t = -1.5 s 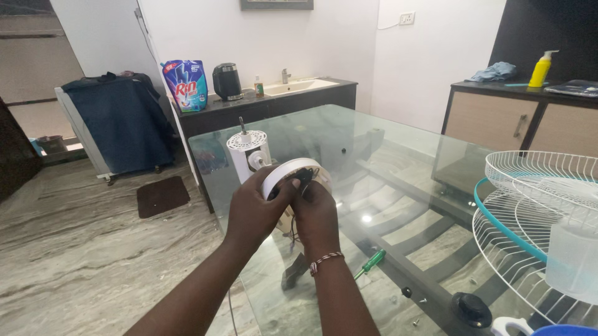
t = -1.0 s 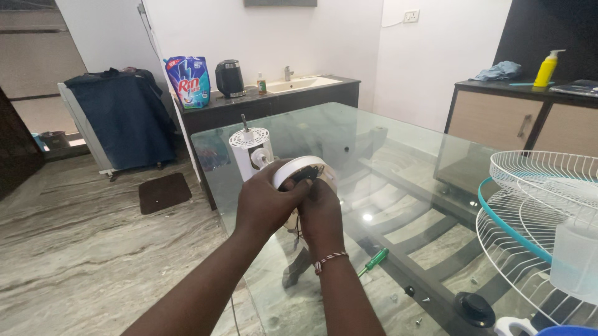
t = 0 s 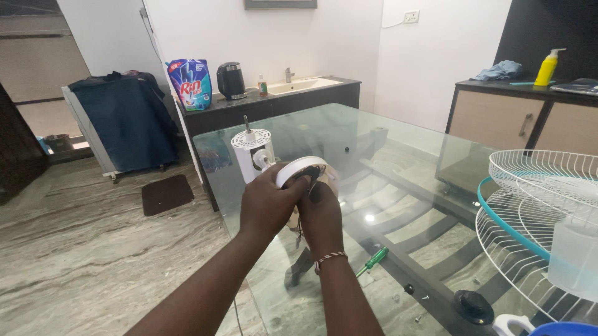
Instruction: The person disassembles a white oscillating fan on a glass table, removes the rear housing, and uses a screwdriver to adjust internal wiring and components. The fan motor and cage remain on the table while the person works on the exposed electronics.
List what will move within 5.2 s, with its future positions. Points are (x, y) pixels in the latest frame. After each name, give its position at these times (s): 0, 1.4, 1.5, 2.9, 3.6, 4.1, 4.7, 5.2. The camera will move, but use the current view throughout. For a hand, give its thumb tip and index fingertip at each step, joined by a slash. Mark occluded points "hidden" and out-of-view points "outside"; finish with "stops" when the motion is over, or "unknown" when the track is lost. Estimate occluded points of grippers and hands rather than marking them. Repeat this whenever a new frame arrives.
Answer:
white fan body with motor: (290, 180) (291, 196) (291, 196) (284, 196) stops
left hand: (306, 179)/(294, 169) (300, 182)/(295, 167) (299, 183)/(294, 166) (288, 186)/(283, 172) (285, 188)/(280, 174) stops
right hand: (298, 186)/(298, 194) (374, 288)/(375, 280) (397, 293)/(394, 278) (366, 289)/(363, 278) (421, 285)/(418, 275) (427, 301)/(432, 286) (436, 291)/(435, 281) (439, 308)/(446, 307)

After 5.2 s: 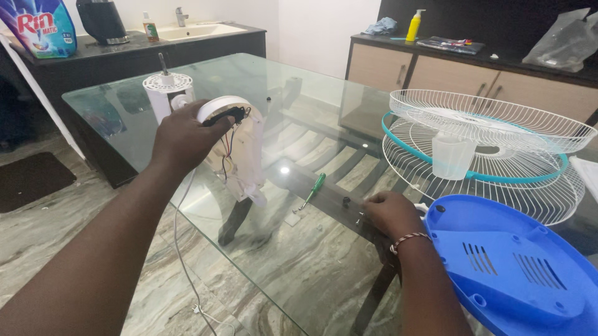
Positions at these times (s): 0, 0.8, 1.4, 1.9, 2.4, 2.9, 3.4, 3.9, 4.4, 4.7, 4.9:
white fan body with motor: (227, 133) (228, 131) (219, 127) stops
small metal screw: hidden (299, 157) (243, 117) (248, 113) stops
right hand: (365, 206)/(369, 205) (299, 159)/(299, 157) (243, 119)/(242, 121) (254, 115)/(256, 117) (250, 114)/(255, 117) (251, 114)/(254, 118) stops

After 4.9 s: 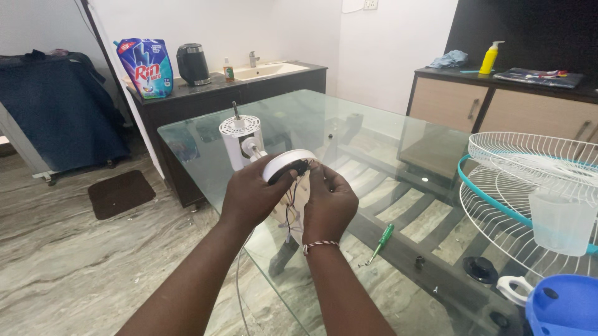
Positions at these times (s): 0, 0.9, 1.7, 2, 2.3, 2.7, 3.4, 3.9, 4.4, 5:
white fan body with motor: (283, 178) (284, 180) (283, 179) (283, 181) (288, 187) (294, 191) (294, 188) stops
green screwdriver: (382, 243) (382, 243) (382, 243) (382, 243) (382, 243) (370, 264) (363, 215) (344, 199) (341, 198) (336, 194)
right hand: (315, 164)/(316, 168) (316, 162)/(316, 168) (306, 162)/(310, 176) (314, 173)/(313, 183) (336, 190)/(336, 192) (382, 250)/(373, 246) (358, 207)/(359, 197) (335, 192)/(338, 183) (331, 189)/(334, 181) (328, 183)/(331, 179)

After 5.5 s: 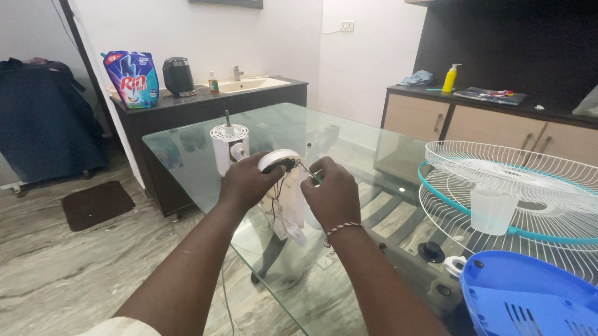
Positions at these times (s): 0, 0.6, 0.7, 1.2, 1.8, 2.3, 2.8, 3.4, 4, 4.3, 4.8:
green screwdriver: (315, 177) (313, 176) (313, 176) (307, 172) (304, 168) (306, 170) (309, 171) (307, 173) (302, 168) stops

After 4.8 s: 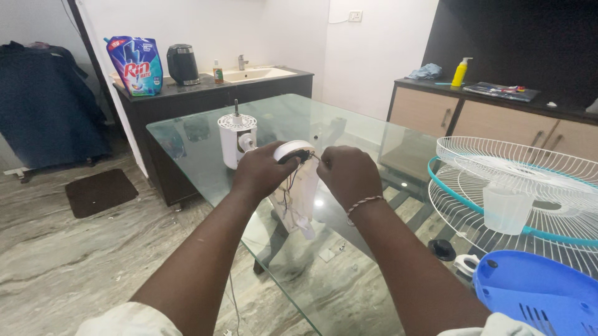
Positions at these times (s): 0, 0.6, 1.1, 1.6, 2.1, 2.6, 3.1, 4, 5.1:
white fan body with motor: (290, 173) (290, 175) (290, 174) (290, 174) (291, 175) (291, 174) (290, 173) (289, 172) (283, 162)
green screwdriver: (319, 160) (318, 162) (318, 162) (318, 160) (319, 163) (348, 221) (357, 243) (367, 238) (297, 179)
left hand: (299, 161)/(290, 147) (299, 162)/(291, 149) (300, 161)/(291, 148) (301, 161)/(291, 148) (300, 163)/(291, 150) (301, 162)/(290, 145) (281, 141)/(281, 141) (276, 143)/(291, 151) (272, 146)/(289, 160)
right hand: (320, 162)/(323, 162) (319, 167)/(323, 169) (319, 161)/(319, 166) (318, 162)/(323, 166) (320, 165)/(321, 167) (346, 231)/(351, 224) (344, 249)/(347, 244) (348, 242)/(354, 244) (276, 175)/(275, 172)

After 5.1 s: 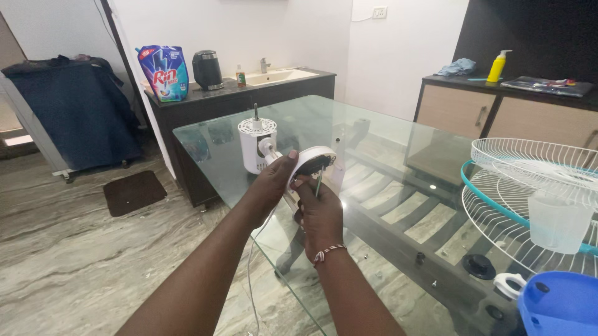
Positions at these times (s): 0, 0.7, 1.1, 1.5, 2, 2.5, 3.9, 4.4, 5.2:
green screwdriver: (318, 189) (319, 189) (319, 188) (319, 187) (319, 187) (321, 185) (305, 198) (305, 195) (303, 191)
left hand: (292, 153)/(309, 167) (296, 153)/(312, 166) (296, 155)/(309, 167) (294, 155)/(309, 167) (296, 182)/(294, 153) (294, 189)/(288, 155) stops
right hand: (296, 184)/(295, 180) (295, 181)/(293, 182) (294, 180)/(292, 182) (295, 183)/(292, 183) (297, 181)/(294, 182) (296, 184)/(297, 182) (306, 199)/(307, 193) (308, 197)/(306, 194) (305, 191)/(307, 194)

